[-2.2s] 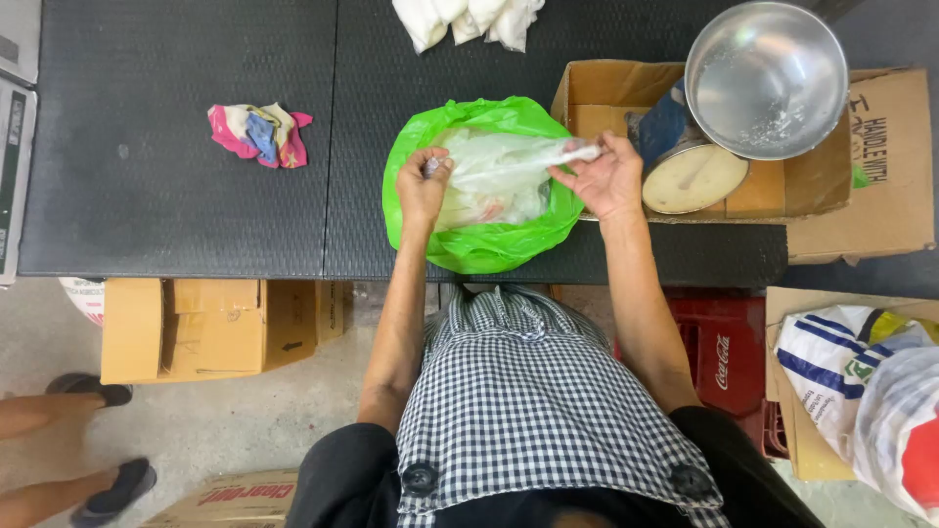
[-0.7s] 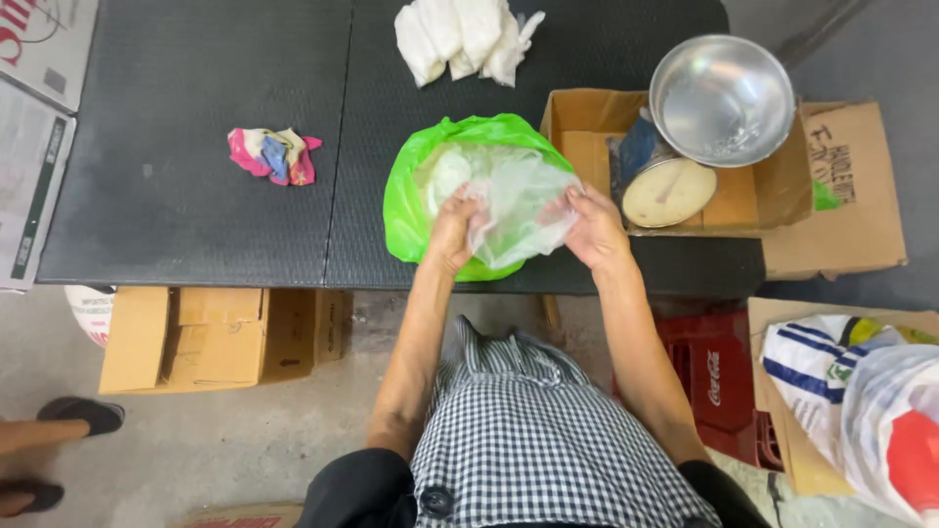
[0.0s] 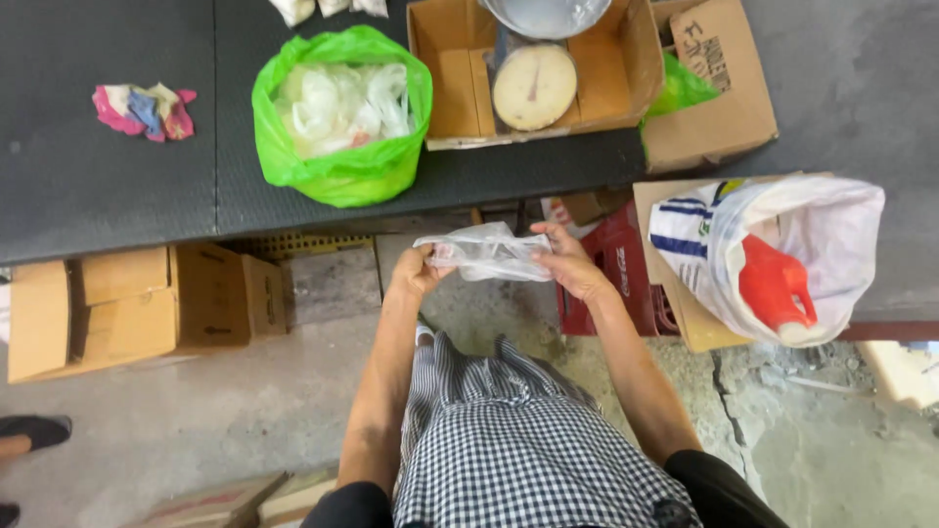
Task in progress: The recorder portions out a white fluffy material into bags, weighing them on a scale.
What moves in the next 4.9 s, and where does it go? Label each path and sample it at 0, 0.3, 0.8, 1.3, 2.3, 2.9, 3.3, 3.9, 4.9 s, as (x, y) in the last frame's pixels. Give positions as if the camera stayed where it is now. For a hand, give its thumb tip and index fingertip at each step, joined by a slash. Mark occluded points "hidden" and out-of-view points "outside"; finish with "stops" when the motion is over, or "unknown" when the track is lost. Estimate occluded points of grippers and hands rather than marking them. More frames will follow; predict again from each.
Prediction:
translucent white plastic bag: (487, 252) (502, 264) (489, 255) (520, 198) (522, 237) (526, 250) (528, 244) (562, 122) outside
left hand: (432, 241)/(443, 240) (456, 248)/(455, 234) (444, 254)/(448, 235) (472, 222)/(473, 203) (472, 233)/(475, 237) (499, 257)/(492, 239) (467, 212)/(471, 221) (522, 124)/(526, 123) outside
right hand: (541, 248)/(537, 227) (540, 253)/(541, 253) (535, 247)/(528, 238) (560, 214)/(560, 206) (587, 204)/(580, 193) (584, 215)/(577, 215) (582, 257)/(579, 248) (628, 124)/(645, 59) outside

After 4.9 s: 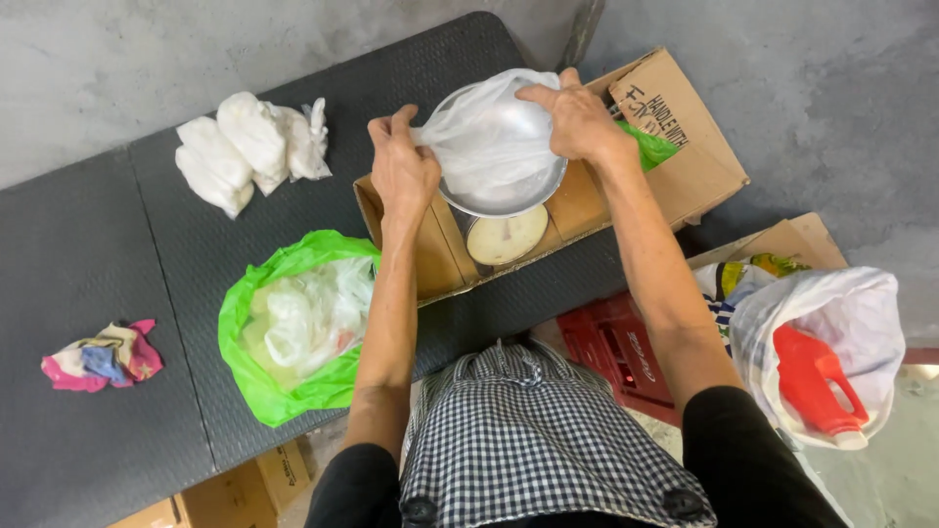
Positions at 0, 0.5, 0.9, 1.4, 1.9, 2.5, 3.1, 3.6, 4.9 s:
translucent white plastic bag: (489, 135) (494, 135) (506, 140) (524, 147) stops
red plastic jug scoop: (819, 384) (819, 384) (819, 384) (819, 384) (827, 340) (849, 356) (899, 364) (819, 327) (829, 329)
white sack with blue stripes: (810, 352) (810, 352) (810, 352) (810, 352) (810, 352) (892, 352) (903, 341) (857, 315) (819, 320)
left hand: (419, 151)/(413, 110) (468, 157)/(485, 131) (469, 154)/(490, 130) (653, 223)/(661, 194) (766, 340)/(781, 315) (843, 362)/(812, 313) (839, 354)/(836, 312) (805, 369)/(784, 343) (734, 297)/(720, 283)
right hand: (569, 135)/(519, 94) (525, 158)/(504, 133) (541, 201)/(518, 189) (687, 278)/(691, 250) (851, 360)/(873, 351) (849, 382)/(902, 347) (919, 370)/(916, 365) (848, 352)/(850, 324) (850, 346)/(854, 323)

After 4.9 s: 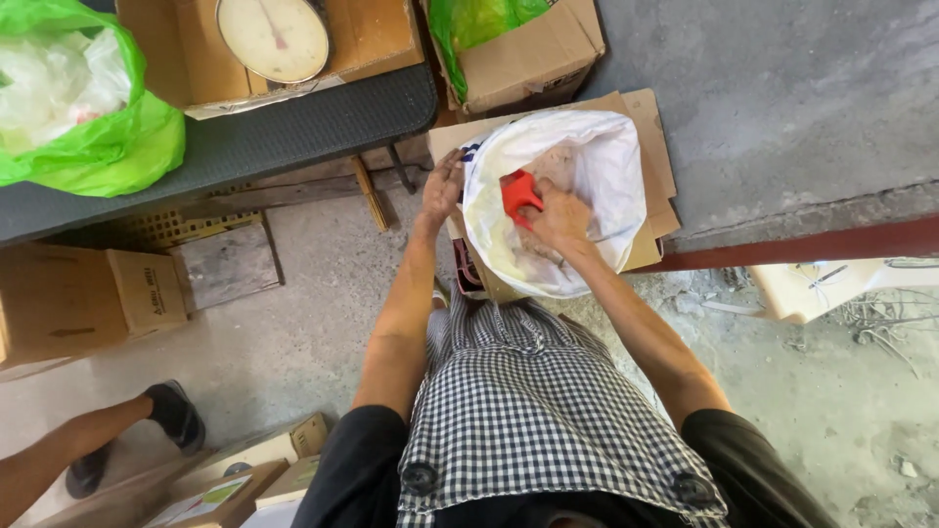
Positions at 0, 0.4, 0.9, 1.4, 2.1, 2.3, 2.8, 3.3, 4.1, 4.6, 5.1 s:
red plastic jug scoop: (521, 197) (542, 201) (548, 206) (548, 206) (549, 217) (541, 218) (434, 210) (299, 109) outside outside outside
white sack with blue stripes: (552, 201) (538, 197) (547, 192) (532, 195) (510, 191) (503, 207) (509, 221) stops
left hand: (460, 163)/(461, 152) (426, 148)/(448, 142) (473, 136)/(462, 126) (434, 154)/(415, 132) (465, 229)/(467, 225) (460, 240)/(436, 206) (325, 272)/(301, 245) (248, 221)/(226, 197) outside outside outside
right hand: (521, 209)/(536, 188) (550, 224)/(573, 204) (555, 233)/(579, 219) (558, 237)/(583, 219) (554, 245)/(579, 231) (544, 248)/(572, 236) (434, 245)/(457, 234) (304, 143)/(320, 124) outside outside outside

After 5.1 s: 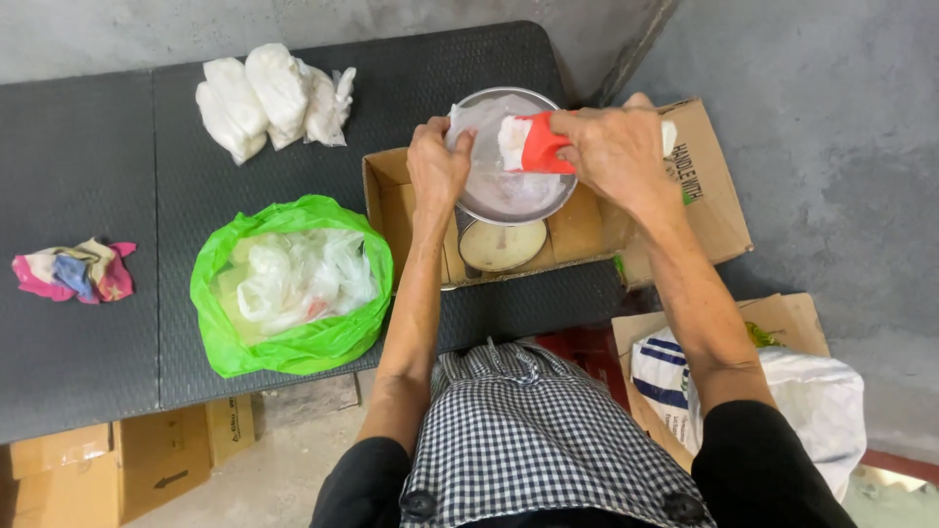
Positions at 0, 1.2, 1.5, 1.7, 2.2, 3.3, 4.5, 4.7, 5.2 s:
translucent white plastic bag: (496, 150) (500, 151) (501, 151) (499, 154) (522, 149) stops
red plastic jug scoop: (546, 144) (547, 127) (547, 146) (547, 138) (605, 156) (788, 399) (776, 379) (809, 414) (807, 426)
white sack with blue stripes: (770, 403) (770, 403) (770, 403) (770, 403) (770, 403) (769, 371) (774, 398) (796, 407) (772, 386)
left hand: (470, 133)/(448, 122) (459, 127)/(453, 114) (457, 132)/(454, 119) (471, 132)/(456, 115) (494, 128)/(456, 83) (763, 387)/(747, 332) (762, 370)/(775, 353) (788, 376)/(809, 365) (732, 416)/(693, 393)
right hand: (558, 153)/(563, 139) (565, 132)/(570, 130) (564, 148)/(558, 135) (570, 150)/(583, 138) (635, 183)/(661, 174) (773, 425)/(816, 416) (773, 397)/(808, 391) (808, 443)/(840, 434) (816, 450)/(843, 441)

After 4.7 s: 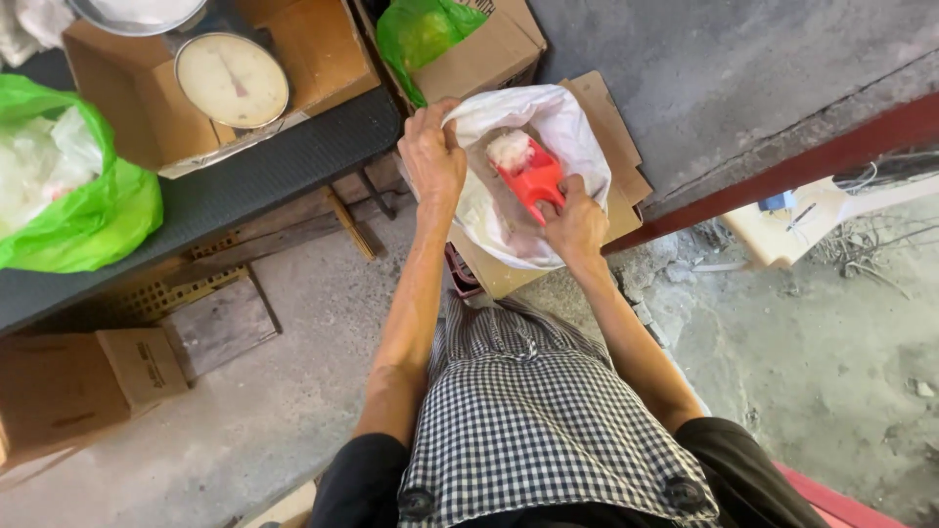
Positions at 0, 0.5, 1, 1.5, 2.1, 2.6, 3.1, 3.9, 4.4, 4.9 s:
translucent white plastic bag: (139, 10) (139, 10) (139, 10) (139, 10) (139, 10) (139, 10) (139, 10) (139, 10) (139, 10) outside
red plastic jug scoop: (531, 176) (526, 186) (526, 197) (550, 202) (549, 187) (585, 176) (594, 166) (307, 39) outside outside
white sack with blue stripes: (525, 176) (521, 177) (523, 163) (530, 170) (516, 178) (535, 181) (535, 195) (510, 168) stops
left hand: (449, 125)/(453, 103) (443, 194)/(417, 188) (472, 194)/(469, 187) (468, 200)/(457, 188) (455, 216)/(415, 198) (508, 198)/(508, 185) (508, 226)/(502, 191) (258, 182)/(229, 151) (114, 60)/(86, 38) outside
right hand: (538, 205)/(563, 187) (540, 207)/(561, 190) (544, 214)/(561, 202) (565, 224)/(584, 206) (569, 206)/(593, 194) (600, 202)/(625, 188) (610, 181)/(634, 166) (338, 40)/(351, 17) outside outside

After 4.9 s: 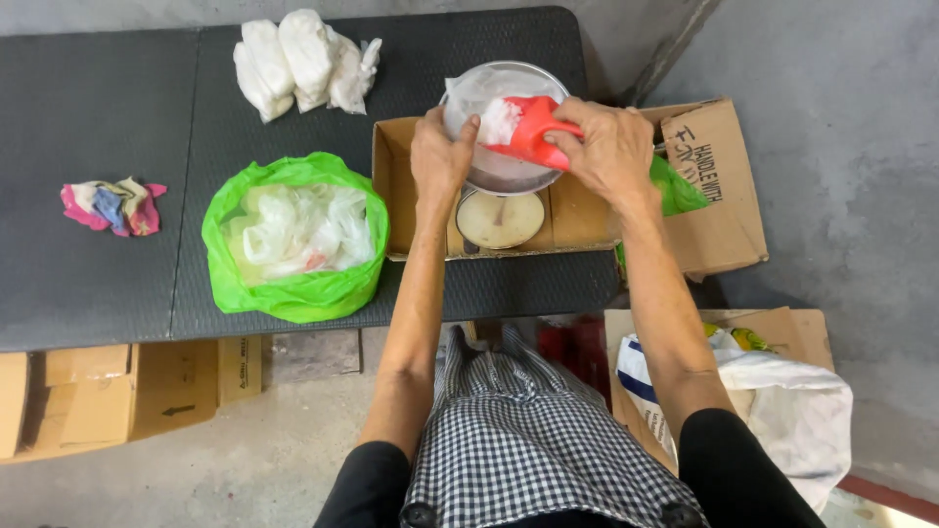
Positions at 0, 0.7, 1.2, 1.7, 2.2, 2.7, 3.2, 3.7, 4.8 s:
red plastic jug scoop: (531, 131) (542, 116) (544, 123) (646, 190) (798, 467) (795, 431) (929, 482) (851, 443) (792, 446)
white sack with blue stripes: (756, 414) (756, 414) (756, 414) (756, 414) (756, 414) (803, 410) (767, 392) (775, 394) (787, 399)
left hand: (470, 116)/(441, 106) (453, 107)/(454, 97) (461, 111)/(451, 93) (462, 145)/(431, 118) (702, 356)/(709, 329) (779, 493)/(809, 464) (713, 433)/(700, 390) (719, 434)/(709, 393) (719, 428)/(701, 385)
right hand: (547, 134)/(559, 121) (555, 125)/(570, 118) (567, 134)/(581, 120) (686, 216)/(707, 214) (844, 498)/(860, 476) (789, 464)/(806, 429) outside/(935, 497) (856, 467)/(846, 457) (822, 493)/(800, 472)

